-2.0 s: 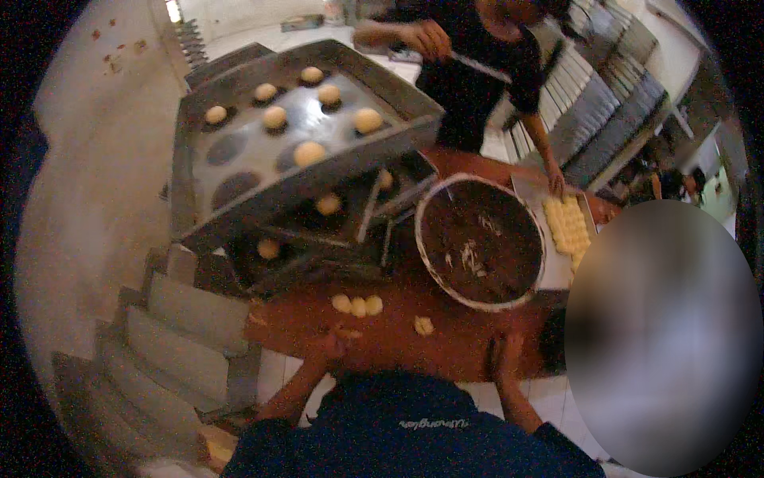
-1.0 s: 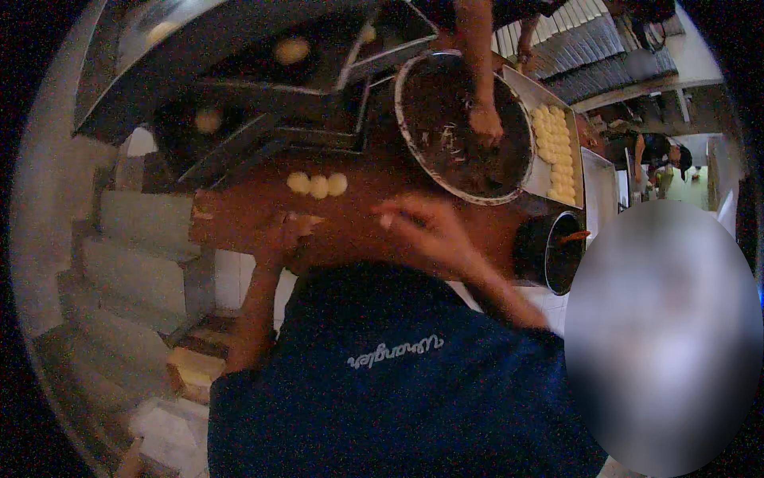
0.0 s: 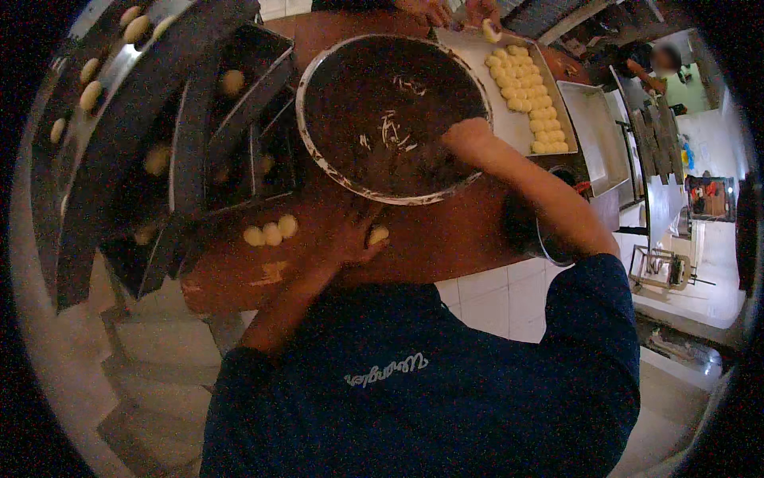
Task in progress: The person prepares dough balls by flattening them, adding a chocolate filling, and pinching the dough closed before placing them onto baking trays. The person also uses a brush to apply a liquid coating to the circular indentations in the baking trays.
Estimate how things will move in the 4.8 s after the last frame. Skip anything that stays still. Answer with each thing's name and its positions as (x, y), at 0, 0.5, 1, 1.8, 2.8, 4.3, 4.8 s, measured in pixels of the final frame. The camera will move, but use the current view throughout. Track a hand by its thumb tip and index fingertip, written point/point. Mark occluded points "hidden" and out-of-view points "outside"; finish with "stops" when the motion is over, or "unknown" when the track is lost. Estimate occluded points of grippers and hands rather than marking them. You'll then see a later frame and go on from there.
dough ball: (377, 235) (381, 238) (379, 220) (323, 244) (308, 272) (349, 274) (352, 287)
small metal filling spoon: hidden hidden (414, 161) (355, 239) hidden hidden hidden
left hand: (385, 238)/(378, 198) (388, 242)/(376, 206) (386, 228)/(376, 186) (317, 242)/(324, 235) (287, 268)/(292, 248) (345, 286)/(338, 250) (372, 331)/(337, 262)
right hand: (458, 151)/(454, 148) (404, 178)/(405, 175) (419, 162)/(418, 164) (370, 255)/(356, 233) (331, 286)/(320, 275) (365, 286)/(362, 269) (376, 302)/(365, 286)

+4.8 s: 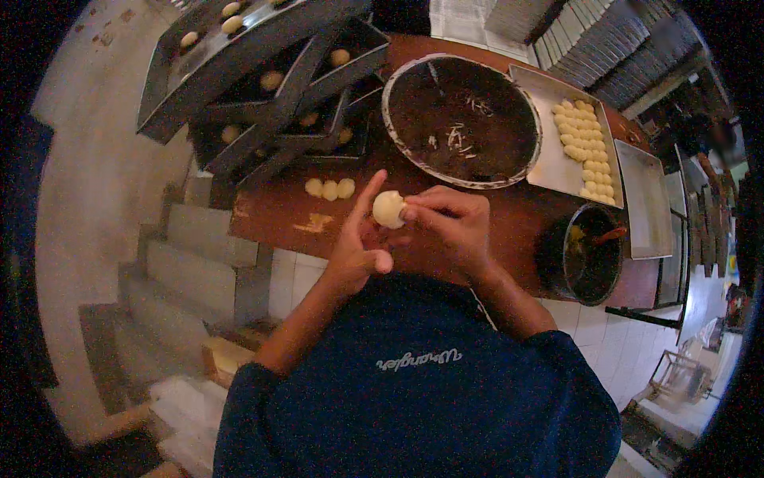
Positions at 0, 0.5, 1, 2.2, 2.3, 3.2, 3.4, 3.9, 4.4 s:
dough ball: (389, 209) (370, 230) hidden (475, 249) stops
dough ball: (346, 188) (346, 188) (346, 188) (357, 245) (364, 251) (421, 232) (421, 237) (422, 240) (385, 216)
left hand: (394, 230)/(384, 179) (382, 239)/(378, 221) (305, 227)/(292, 215) (329, 221)/(325, 200) (330, 220)/(326, 198) (406, 242)/(426, 210) (423, 243)/(431, 206) (427, 245)/(427, 215) (391, 212)/(399, 205)
right hand: (405, 220)/(400, 207) (368, 245)/(369, 214) (445, 237)/(453, 233) (352, 244)/(355, 243) (360, 242)/(364, 239) (479, 164)/(478, 162) (460, 129)/(463, 127) (459, 191)/(459, 189) (463, 185)/(454, 171)

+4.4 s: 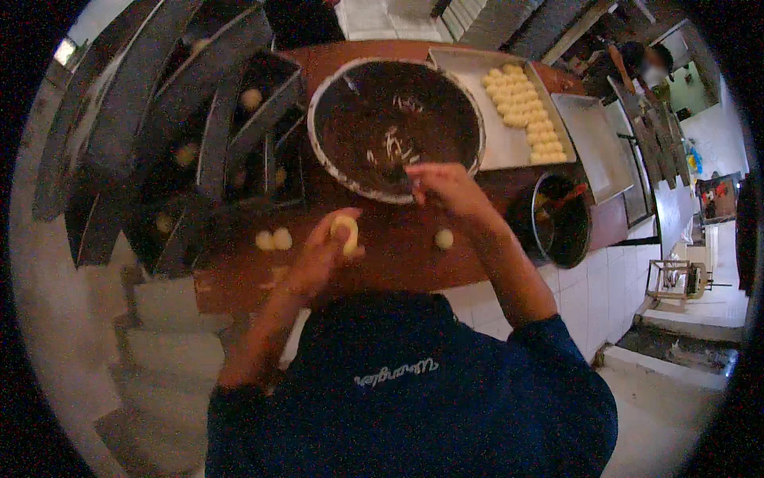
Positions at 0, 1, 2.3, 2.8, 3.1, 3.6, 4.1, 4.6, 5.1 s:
dough ball: (345, 233) (304, 235) (322, 271) (324, 271) (290, 276) (333, 247) (357, 232) (354, 240) (350, 250)
small metal filling spoon: (412, 182) (406, 147) hidden hidden hidden hidden hidden hidden hidden
left hand: (350, 229)/(356, 218) (270, 229)/(296, 215) (299, 261)/(305, 235) (335, 276)/(321, 247) (310, 263)/(310, 256) (301, 277)/(286, 264) (290, 272)/(283, 271) (269, 273)/(259, 267) (264, 260)/(242, 251)
right hand: (418, 182)/(403, 169) (412, 151)/(412, 148) (344, 265)/(334, 250) (356, 273)/(332, 255) (320, 283)/(303, 269) (343, 264)/(331, 248) (344, 231)/(349, 224) (346, 245)/(350, 237) (552, 200)/(556, 206)

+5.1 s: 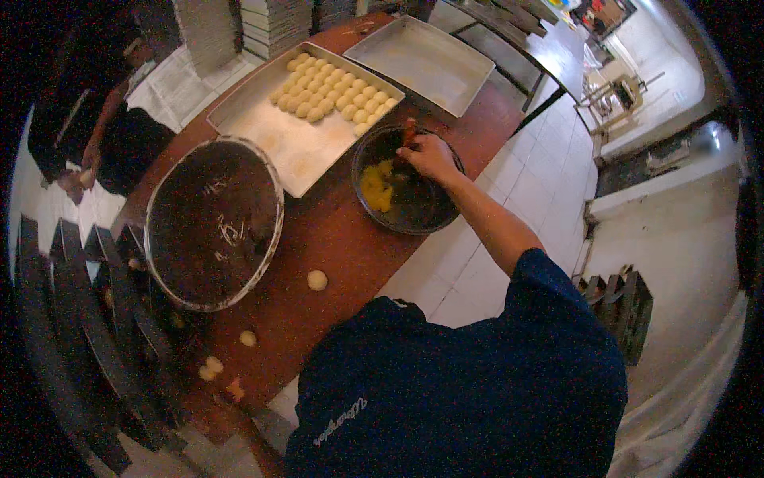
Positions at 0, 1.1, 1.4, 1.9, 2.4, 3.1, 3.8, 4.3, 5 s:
red-handled pastry brush: (407, 137) hidden hidden hidden (61, 389) hidden (383, 127) (424, 100) (424, 100)
metal baking tray with round marks: (48, 335) (51, 356) (49, 350) (53, 379) hidden hidden hidden hidden hidden

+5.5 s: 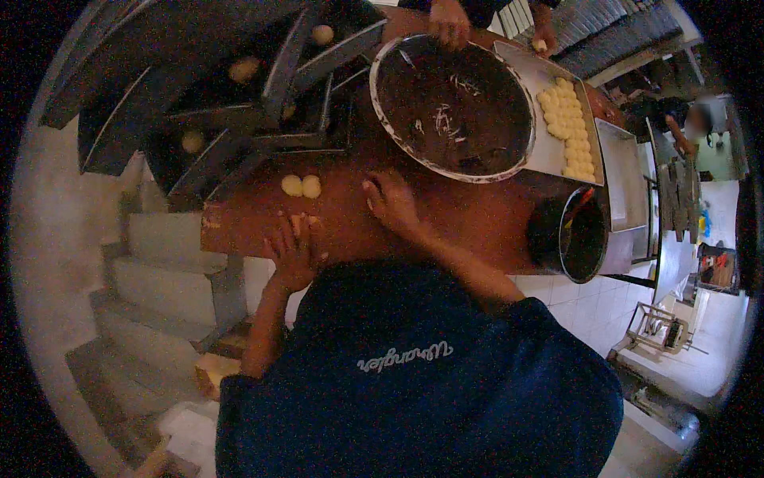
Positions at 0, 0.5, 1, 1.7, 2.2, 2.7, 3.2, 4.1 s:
dough ball: (239, 1) outside outside outside outside outside outside hidden
dough ball: (369, 186) (340, 92) outside hidden hidden outside outside hidden
dough ball: (292, 185) (292, 185) (292, 185) (310, 232) (350, 213) (386, 197) (389, 196) (382, 220)
small metal filling spoon: hidden hidden hidden hidden (475, 138) (452, 124) (433, 112) (412, 188)
left hand: (324, 255)/(304, 219) (334, 230)/(326, 217) (358, 223)/(351, 206) (302, 211)/(290, 189) (375, 220)/(382, 203) (394, 227)/(380, 200) (394, 223)/(376, 193) (359, 210)/(365, 202)
right hand: (372, 213)/(379, 199) (386, 217)/(386, 205) outside (405, 265)/(412, 258) (489, 149)/(491, 143) (433, 103)/(420, 84) (442, 120)/(435, 111) (439, 213)/(426, 184)

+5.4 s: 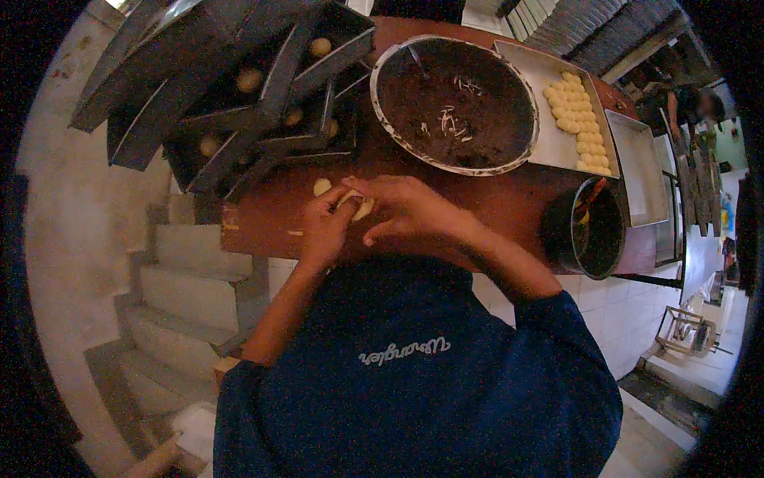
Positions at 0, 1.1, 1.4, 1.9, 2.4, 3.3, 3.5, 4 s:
dough ball: (357, 204) (379, 221) (381, 212) (376, 179) (390, 210) (476, 211) (489, 211) hidden
left hand: (355, 201)/(357, 187) (368, 232)/(376, 204) (384, 218)/(379, 190) (394, 199)/(383, 177) (411, 207)/(405, 193) (330, 230)/(311, 188) (299, 224)/(273, 195) (330, 226)/(308, 196)
right hand: (369, 234)/(345, 184) (397, 229)/(390, 215) (403, 227)/(395, 206) (405, 202)/(400, 178) (406, 233)/(400, 213) (462, 201)/(472, 195) (478, 215)/(487, 207) (485, 237)/(490, 222)

